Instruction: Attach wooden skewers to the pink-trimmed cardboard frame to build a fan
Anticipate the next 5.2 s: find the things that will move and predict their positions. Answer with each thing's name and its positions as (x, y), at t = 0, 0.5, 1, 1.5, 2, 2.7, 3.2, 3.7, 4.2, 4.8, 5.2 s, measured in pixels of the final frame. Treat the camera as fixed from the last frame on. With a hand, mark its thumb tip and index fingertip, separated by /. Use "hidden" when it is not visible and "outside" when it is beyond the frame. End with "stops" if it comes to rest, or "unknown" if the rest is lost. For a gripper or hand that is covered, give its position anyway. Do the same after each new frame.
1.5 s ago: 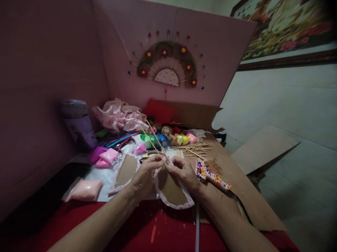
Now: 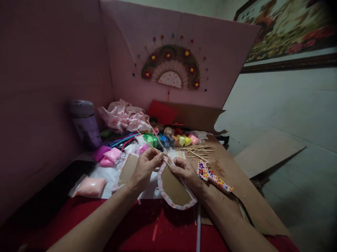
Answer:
pink-trimmed cardboard half-circle frame: (175, 186) (176, 185) (174, 185) (174, 183) (173, 179) (171, 188) (171, 197) (170, 203) (172, 205) stops
floral hot glue gun: (212, 176) (212, 176) (212, 176) (212, 176) (206, 173) (221, 165) (195, 186) (191, 193) stops
wooden skewer: (150, 145) (149, 144) (149, 143) (144, 145) (152, 143) (149, 150) (153, 151) stops
left hand: (164, 154)/(162, 158) (164, 154)/(162, 157) (166, 154)/(165, 158) (165, 156)/(160, 160) (163, 154)/(158, 157) (165, 160)/(159, 162) (167, 164)/(160, 165) (167, 167)/(162, 169) stops
right hand: (171, 167)/(172, 169) (171, 165)/(173, 169) (171, 165)/(171, 170) (174, 157)/(173, 164) (213, 178)/(208, 171) (218, 176)/(222, 182) (196, 190)/(195, 188) (199, 193)/(194, 193) (200, 193)/(196, 193) (198, 193)/(194, 194) (198, 195)/(194, 193)

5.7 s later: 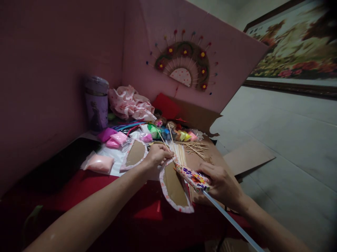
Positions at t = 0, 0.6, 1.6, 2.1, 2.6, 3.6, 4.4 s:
pink-trimmed cardboard half-circle frame: (175, 186) (174, 186) (174, 187) (176, 185) (174, 181) (175, 172) (177, 172)
floral hot glue gun: (195, 178) (193, 179) (194, 180) (205, 170) (204, 165) (208, 169) (208, 169)
wooden skewer: (164, 141) (164, 141) (163, 142) (164, 142) (163, 141) (162, 132) (162, 131)
left hand: (175, 155)/(170, 155) (174, 154)/(170, 155) (175, 155)/(170, 155) (174, 155)/(169, 154) (173, 153)/(169, 153) (175, 143)/(170, 145) (176, 145)/(170, 146)
right hand: (201, 179)/(196, 178) (200, 180)/(198, 184) (198, 183)/(193, 180) (202, 174)/(199, 167) (209, 171)/(204, 162) (174, 161)/(169, 161) (175, 161)/(172, 161)

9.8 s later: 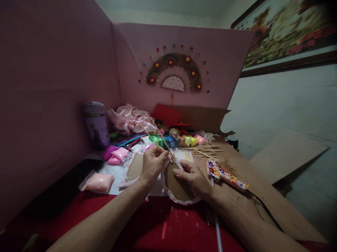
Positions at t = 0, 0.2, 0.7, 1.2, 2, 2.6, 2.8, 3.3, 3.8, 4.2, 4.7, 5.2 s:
right hand: (174, 171)/(173, 170) (174, 171)/(173, 170) (174, 172)/(172, 170) (175, 171)/(173, 174) (179, 160)/(178, 172) (183, 156)/(178, 165) (192, 150)/(188, 156) (188, 165)/(186, 166) (189, 160)/(189, 163) (207, 144)/(206, 144) (196, 148)/(194, 151) (197, 131)/(199, 129)

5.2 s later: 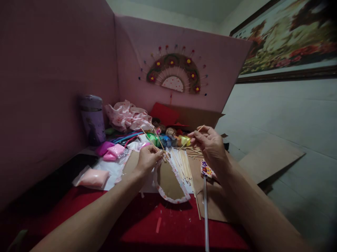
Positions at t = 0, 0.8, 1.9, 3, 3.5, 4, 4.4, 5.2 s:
wooden skewer: (194, 134) (184, 156) (187, 154) stops
right hand: (195, 132)/(196, 130) (186, 149)/(191, 151) (188, 149)/(192, 150) (185, 151)/(190, 151) (188, 150)/(193, 151) (186, 152)/(190, 153) (186, 153)/(189, 153) (188, 151)/(191, 152)

